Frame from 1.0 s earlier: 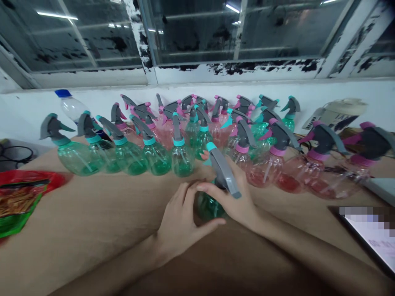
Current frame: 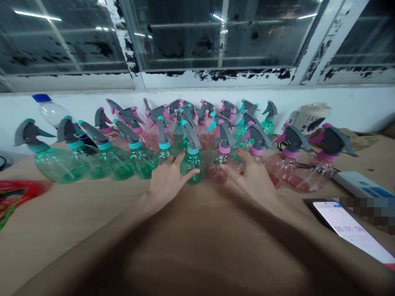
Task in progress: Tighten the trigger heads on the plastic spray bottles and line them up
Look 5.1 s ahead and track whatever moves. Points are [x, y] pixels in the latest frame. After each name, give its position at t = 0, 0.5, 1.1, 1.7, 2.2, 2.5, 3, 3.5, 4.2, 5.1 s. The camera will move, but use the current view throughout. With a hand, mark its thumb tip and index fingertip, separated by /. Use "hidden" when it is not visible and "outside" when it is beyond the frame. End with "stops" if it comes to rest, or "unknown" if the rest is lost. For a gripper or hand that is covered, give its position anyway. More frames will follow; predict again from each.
pink spray bottle with grey trigger head: [223, 155] [223, 158] [223, 210] [218, 211] [212, 200] [216, 197] [222, 196] [223, 190] stops
left hand: [197, 169]/[184, 152] [199, 166]/[183, 147] [221, 247]/[210, 198] [221, 250]/[210, 203] [198, 233]/[196, 196] [191, 212]/[194, 191] [192, 214]/[194, 197] stops
right hand: [225, 165]/[237, 148] [216, 164]/[228, 157] [226, 225]/[222, 201] [202, 212]/[196, 178] [198, 189]/[192, 182] [204, 184]/[208, 194] [212, 186]/[205, 176] [216, 176]/[211, 174] [216, 178]/[210, 169] [212, 179]/[209, 174]

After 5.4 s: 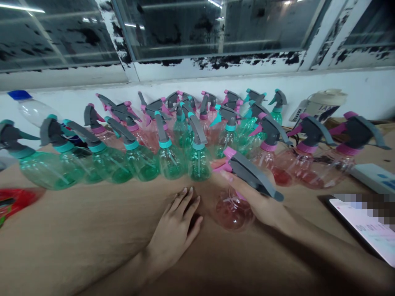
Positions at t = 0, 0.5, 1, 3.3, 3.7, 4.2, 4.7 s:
pink spray bottle with grey trigger head: [238, 195] [239, 206] [238, 205] hidden [230, 154] [230, 150] [230, 150]
left hand: [199, 218]/[200, 199] [199, 218]/[200, 198] [199, 218]/[200, 199] [200, 218]/[200, 202] [200, 218]/[202, 204] [231, 247]/[229, 254] [253, 242]/[255, 254]
right hand: [225, 176]/[219, 173] [224, 187]/[222, 191] [218, 191]/[214, 182] unknown

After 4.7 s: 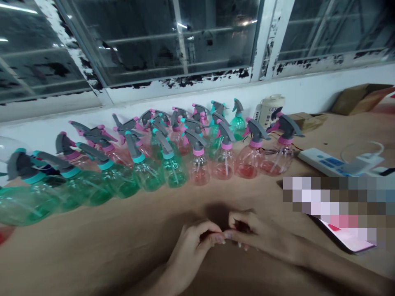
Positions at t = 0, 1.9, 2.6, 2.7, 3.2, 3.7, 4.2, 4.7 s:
pink spray bottle with grey trigger head: [225, 152] hidden [192, 188] [192, 193] [191, 202] stops
left hand: [220, 234]/[223, 244] [181, 213]/[187, 208] [176, 218]/[182, 206] stops

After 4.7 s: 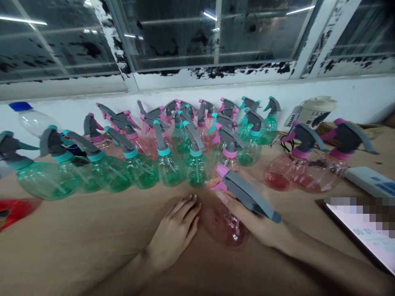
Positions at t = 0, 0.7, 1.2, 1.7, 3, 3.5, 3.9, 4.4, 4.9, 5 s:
pink spray bottle with grey trigger head: [236, 211] [236, 211] [237, 211] [237, 211] [236, 214] [237, 229] [261, 218] [266, 167] [259, 159] [259, 158]
right hand: [223, 196]/[221, 193] [220, 195]/[223, 197] [220, 197]/[218, 194] [218, 200]/[218, 194] [215, 200]/[220, 201] [213, 246]/[212, 203] [252, 227]/[256, 214] [254, 168]/[264, 164] [248, 157]/[260, 147] [250, 157]/[263, 145]

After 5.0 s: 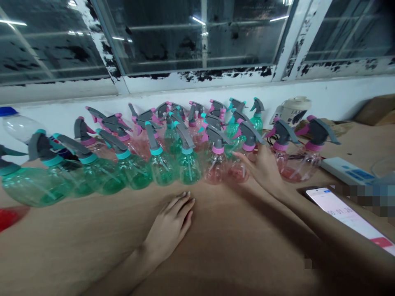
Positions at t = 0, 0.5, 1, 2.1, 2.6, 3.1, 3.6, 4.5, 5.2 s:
pink spray bottle with grey trigger head: [277, 152] [277, 152] hidden hidden [214, 203] [214, 198] [214, 207] [214, 198] [216, 196]
right hand: [237, 153]/[249, 143] [287, 166]/[293, 166] unknown

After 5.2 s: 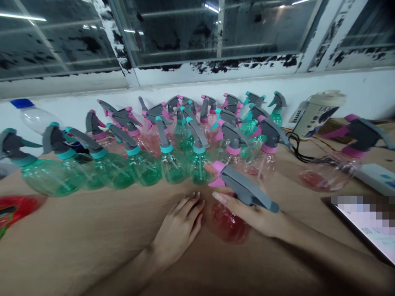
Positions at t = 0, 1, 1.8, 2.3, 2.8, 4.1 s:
right hand: [218, 196]/[214, 189] [215, 197]/[218, 196] [215, 198]/[213, 194] [215, 195]/[219, 199] [214, 197]/[211, 189] [221, 228]/[231, 173]

